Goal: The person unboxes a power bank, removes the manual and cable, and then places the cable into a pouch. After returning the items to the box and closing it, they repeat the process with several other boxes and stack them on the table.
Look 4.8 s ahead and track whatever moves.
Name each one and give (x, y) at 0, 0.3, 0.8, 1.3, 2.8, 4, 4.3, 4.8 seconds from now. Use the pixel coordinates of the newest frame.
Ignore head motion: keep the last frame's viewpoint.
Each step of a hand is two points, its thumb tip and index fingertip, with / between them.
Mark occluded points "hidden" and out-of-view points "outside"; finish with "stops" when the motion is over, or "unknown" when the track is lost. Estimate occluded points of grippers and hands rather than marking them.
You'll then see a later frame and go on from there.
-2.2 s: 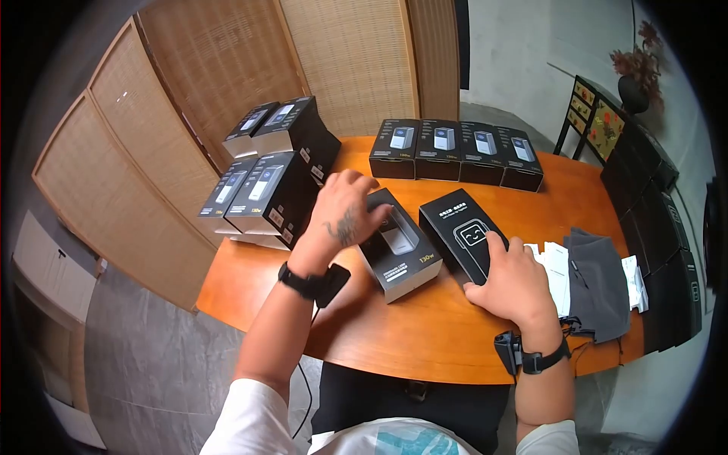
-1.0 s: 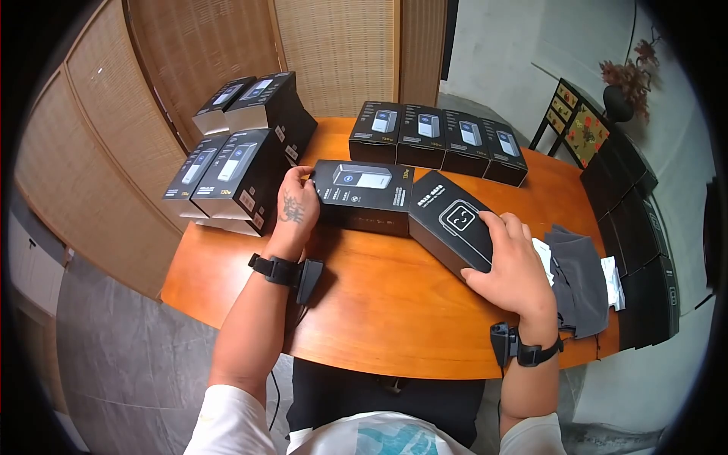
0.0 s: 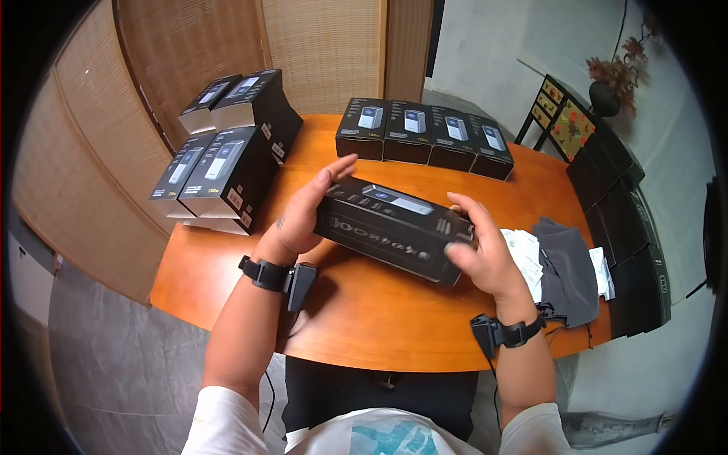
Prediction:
black printed power bank box sleeve: (389, 227) (396, 228) (356, 120) (359, 100) stops
black box with smiley drawing: hidden hidden hidden hidden (651, 284) (392, 213) (389, 213) (366, 238)
left hand: (323, 167)/(355, 160) (345, 179)/(370, 175) (296, 164)/(323, 169) (318, 168)/(333, 171) (324, 175)/(338, 179) (366, 207)/(362, 161) (359, 204)/(353, 163) (344, 178)/(349, 184)
right hand: (446, 248)/(453, 197) (436, 259)/(455, 189) (368, 138)/(400, 107) (346, 129)/(369, 100) (650, 297)/(665, 278) (383, 247)/(422, 192) (382, 251)/(420, 196) (454, 190)/(418, 198)

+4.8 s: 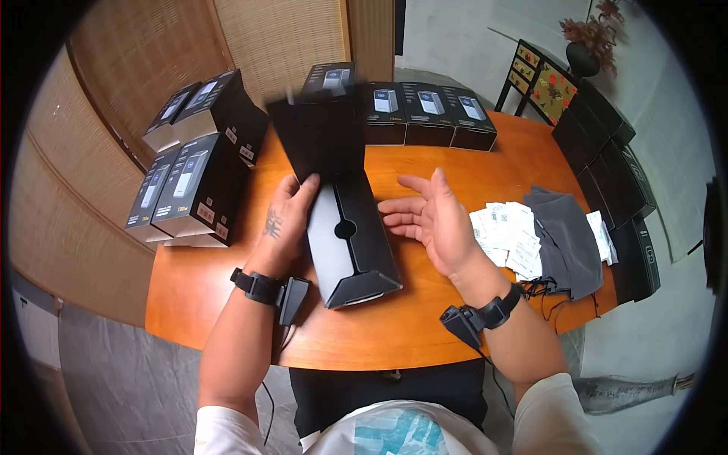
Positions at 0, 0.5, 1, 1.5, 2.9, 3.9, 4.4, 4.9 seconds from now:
black box with smiley drawing: (347, 233) (366, 256) (372, 259) (378, 272) (379, 280) stops
left hand: (313, 173)/(320, 178) (331, 186)/(344, 192) (332, 185)/(347, 195) (336, 214)/(352, 201) (341, 223)/(355, 210) stops
right hand: (434, 170)/(396, 182) (375, 276)/(370, 253) (371, 280)/(367, 263) (385, 285)/(338, 274) (383, 308)/(384, 299) (518, 270)/(516, 232) (532, 237)/(526, 218) (532, 267)/(529, 260)

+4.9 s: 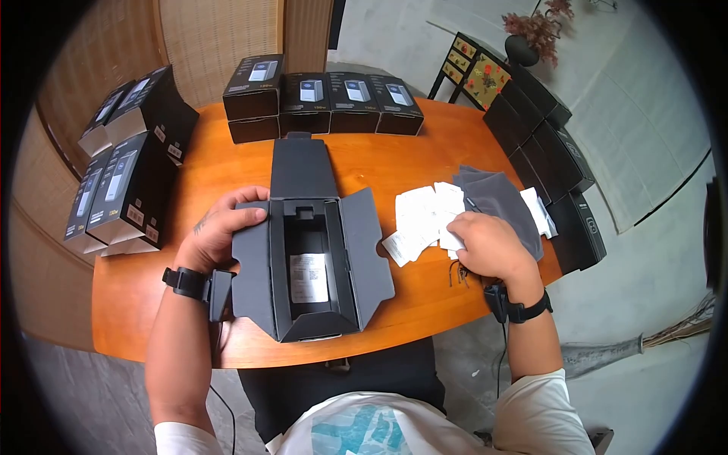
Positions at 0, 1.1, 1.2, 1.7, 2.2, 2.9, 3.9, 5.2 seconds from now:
black box with smiley drawing: (309, 265) (303, 265) (303, 265) (313, 266) (322, 271) (317, 292) stops
white folded manual: (452, 216) (300, 270) (301, 270) (317, 286) stops
gray drawstring pouch: (503, 206) (503, 206) (503, 206) (503, 206) (502, 219) (346, 188) (343, 207) (239, 208)
coiled black cable: hidden hidden hidden hidden hidden hidden (545, 213) (291, 220)
left hand: (265, 212)/(276, 199) (264, 213)/(276, 202) (265, 213)/(277, 199) (263, 213)/(276, 197) (269, 223)/(270, 199) (274, 208)/(252, 152) (309, 279)/(321, 259) (222, 203)/(212, 198)
right hand: (466, 243)/(462, 237) (331, 302)/(329, 295) (333, 303)/(329, 295) (382, 285)/(387, 246) (521, 264)/(520, 247) (344, 290)/(332, 274) (553, 218)/(557, 210) (307, 228)/(302, 204)

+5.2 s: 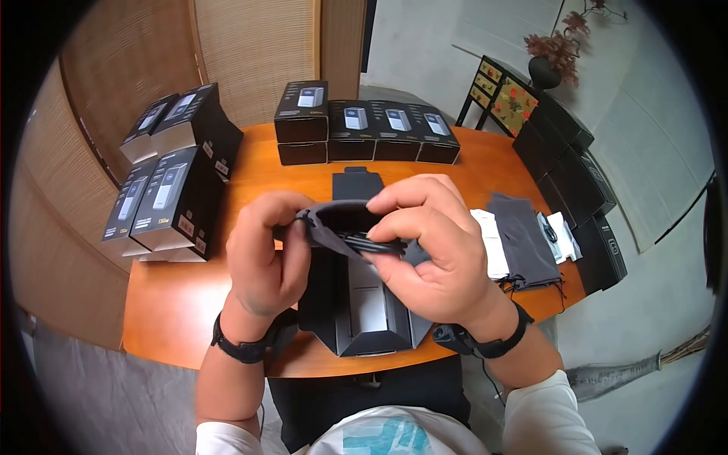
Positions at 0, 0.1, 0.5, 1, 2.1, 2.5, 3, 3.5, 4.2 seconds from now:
gray drawstring pouch: (347, 231) (331, 240) (243, 264) (246, 210) (327, 210) (388, 227) (393, 233) (379, 239) (447, 195)
coiled black cable: (370, 242) (350, 251) hidden hidden hidden hidden hidden hidden hidden
left hand: (295, 223)/(290, 218) (275, 216)/(268, 221) (205, 207)/(195, 209) (198, 184)/(194, 181) (292, 210)/(305, 189) (310, 225)/(322, 214) (304, 228)/(310, 192) (251, 178)/(270, 170) (337, 127)/(377, 117)
right hand: (379, 249)/(384, 230) (357, 267)/(366, 240) (307, 327)/(296, 250) (294, 225)/(303, 212) (360, 186)/(334, 169) (386, 225)/(377, 187) (407, 210)/(384, 191) (445, 248)/(449, 190) (500, 197)/(474, 178)

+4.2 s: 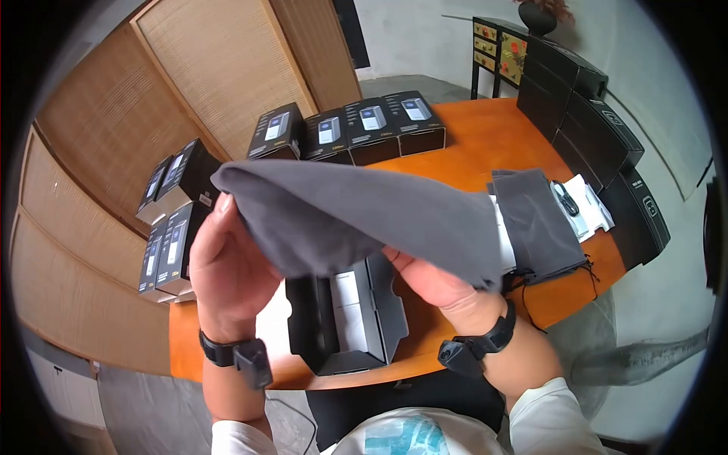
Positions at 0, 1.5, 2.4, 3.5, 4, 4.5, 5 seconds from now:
gray drawstring pouch: (353, 218) (393, 228) (391, 252) (352, 242) (344, 224) (335, 219) (343, 271)
left hand: (218, 196)/(257, 165) (370, 306)/(331, 187) (350, 234)/(351, 228) (320, 235)/(304, 205) (310, 227)/(284, 180) (313, 247)/(326, 226) (290, 269)/(322, 250)
right hand: (433, 199)/(403, 181) (430, 195)/(372, 193) (393, 253)/(381, 214) (376, 254)/(391, 174) (366, 246)/(379, 192) (381, 237)/(369, 197) (388, 255)/(378, 272)

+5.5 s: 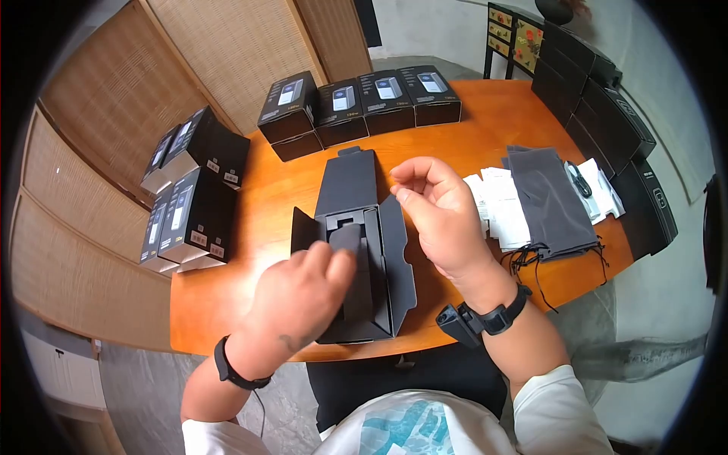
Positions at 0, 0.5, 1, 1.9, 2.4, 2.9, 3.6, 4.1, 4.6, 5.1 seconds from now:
black box with smiley drawing: (358, 273) (358, 273) (349, 276) (323, 287) (326, 297) (344, 314) (325, 279) (312, 268) (319, 273) (322, 273)
left hand: (332, 290)/(337, 263) (344, 309)/(354, 288) (324, 291)/(337, 265) (292, 222)/(314, 213) (311, 223)/(337, 217) (338, 274)/(351, 259) (320, 218)/(329, 212) (321, 223)/(321, 202) (308, 225)/(303, 220) (171, 245)/(168, 243)
right hand: (400, 189)/(393, 173) (393, 195)/(391, 189) (358, 257)/(355, 250) (367, 222)/(366, 214) (355, 276)/(352, 259) (397, 395)/(392, 336) (372, 335)/(356, 312) (359, 323)/(344, 311) (355, 325)/(366, 278) (361, 326)/(370, 275)

